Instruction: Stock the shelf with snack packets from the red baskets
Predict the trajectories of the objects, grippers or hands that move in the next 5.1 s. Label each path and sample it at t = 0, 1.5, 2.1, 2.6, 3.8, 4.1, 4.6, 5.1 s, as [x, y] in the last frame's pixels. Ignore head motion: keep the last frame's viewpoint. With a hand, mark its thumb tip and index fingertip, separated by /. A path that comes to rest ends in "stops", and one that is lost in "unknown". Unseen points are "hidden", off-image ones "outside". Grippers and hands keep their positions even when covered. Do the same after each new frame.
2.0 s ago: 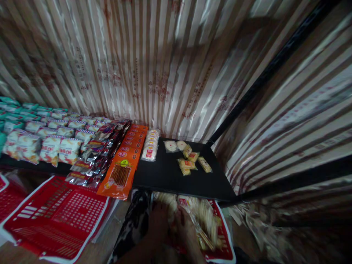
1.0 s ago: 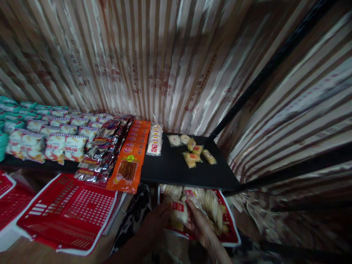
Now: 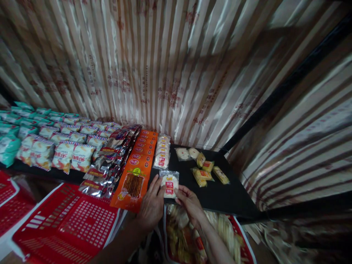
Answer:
round white rice cracker packet with red label: [169, 184] [162, 167] stops
round white rice cracker packet with red label: hidden hidden hidden hidden [186, 232] [185, 224] [180, 206] [167, 185]
left hand: [160, 194]/[167, 186] [163, 187]/[167, 178] [176, 223]/[176, 216] [177, 222]/[178, 222] [171, 224]/[169, 231] [172, 211]/[173, 221] [168, 209]/[165, 203] [162, 195]/[160, 185]
right hand: [174, 189]/[174, 188] [179, 185]/[177, 182] [190, 224]/[187, 220] [190, 231]/[184, 224] [196, 232]/[190, 223] [197, 228]/[190, 225] [188, 211]/[185, 207] [173, 189]/[173, 189]

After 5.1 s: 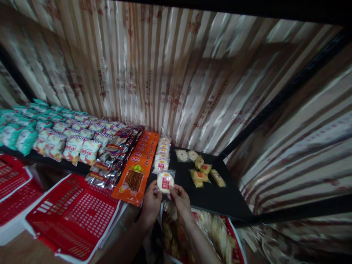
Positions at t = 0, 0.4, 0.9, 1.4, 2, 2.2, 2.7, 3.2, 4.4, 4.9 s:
round white rice cracker packet with red label: [165, 182] [162, 176] [161, 174] [161, 173] [162, 173] [161, 172] [161, 169] stops
left hand: [159, 191]/[159, 182] [157, 185]/[157, 175] [158, 189]/[160, 177] [157, 187]/[160, 177] [158, 187]/[160, 176] [158, 186]/[160, 175] [159, 181]/[161, 171] [162, 184]/[165, 176] [170, 219]/[174, 216] [173, 218]/[173, 212]
right hand: [170, 186]/[170, 186] [168, 180]/[168, 181] [167, 179]/[167, 179] [167, 178]/[167, 179] [167, 177]/[167, 179] [166, 176]/[167, 178] [166, 173]/[166, 175] [176, 184]/[174, 181] [183, 214]/[179, 216] [181, 211]/[177, 213]

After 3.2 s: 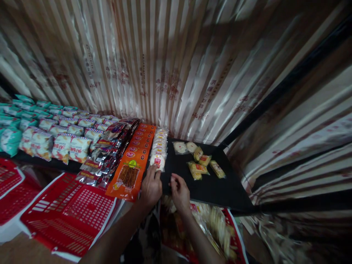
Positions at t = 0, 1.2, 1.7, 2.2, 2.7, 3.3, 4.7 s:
round white rice cracker packet with red label: hidden hidden [172, 212] [165, 211] [171, 212] [181, 206] [158, 173]
left hand: [158, 179]/[161, 170] [167, 212]/[172, 210] [169, 214]/[170, 207] [159, 205]/[159, 209] [163, 207]/[167, 215] [170, 202]/[174, 212] [155, 189]/[155, 184]
right hand: [173, 178]/[171, 175] [181, 207]/[177, 209] [178, 207]/[173, 209] [174, 221]/[170, 207] [181, 222]/[178, 212] [193, 209]/[188, 203] [161, 173]/[162, 170]

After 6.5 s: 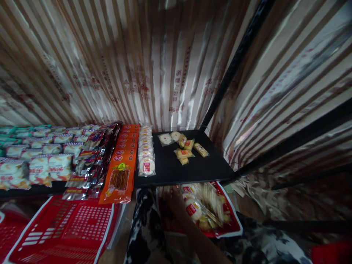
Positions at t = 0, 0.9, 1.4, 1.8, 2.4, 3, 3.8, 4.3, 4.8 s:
round white rice cracker packet with red label: hidden hidden [174, 202] [162, 199] [148, 176] [146, 171] stops

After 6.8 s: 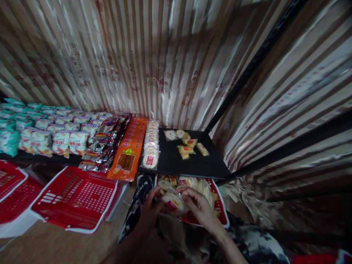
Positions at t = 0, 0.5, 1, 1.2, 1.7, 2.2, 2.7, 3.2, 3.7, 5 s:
round white rice cracker packet with red label: [173, 202] [161, 191] [153, 174] [152, 170] [153, 167] [153, 161] [153, 157] [152, 154] [152, 154] [149, 154]
left hand: [162, 204]/[161, 190] [157, 192]/[157, 190] [149, 182]/[145, 171] [148, 178]/[148, 166] [148, 172]/[150, 164] [149, 166]/[152, 158] [150, 162]/[151, 154] [150, 158]/[151, 151] [150, 157]/[151, 151] [167, 201]/[171, 197]
right hand: [184, 195]/[183, 203] [169, 194]/[168, 193] [157, 173]/[158, 175] [155, 168]/[156, 170] [157, 165]/[157, 166] [157, 159]/[156, 160] [157, 156]/[156, 156] [157, 154]/[157, 153] [157, 156]/[157, 153] [172, 199]/[170, 196]

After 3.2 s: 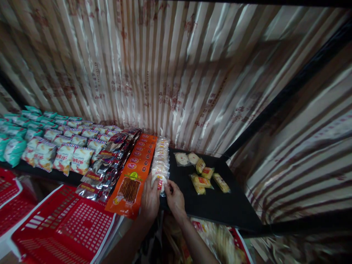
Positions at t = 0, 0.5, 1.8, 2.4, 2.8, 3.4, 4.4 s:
round white rice cracker packet with red label: hidden hidden hidden [194, 221] [202, 200] [184, 159] [183, 149]
left hand: [157, 188]/[159, 179] [157, 188]/[159, 180] [175, 255]/[180, 250] [187, 214]/[189, 211] [193, 192]/[195, 194] [180, 153]/[180, 155] [184, 154]/[180, 147]
right hand: [166, 184]/[165, 182] [166, 187]/[165, 182] [182, 253]/[178, 246] [211, 231]/[200, 218] [213, 201]/[207, 201] [185, 165]/[181, 158] [186, 150]/[183, 152]

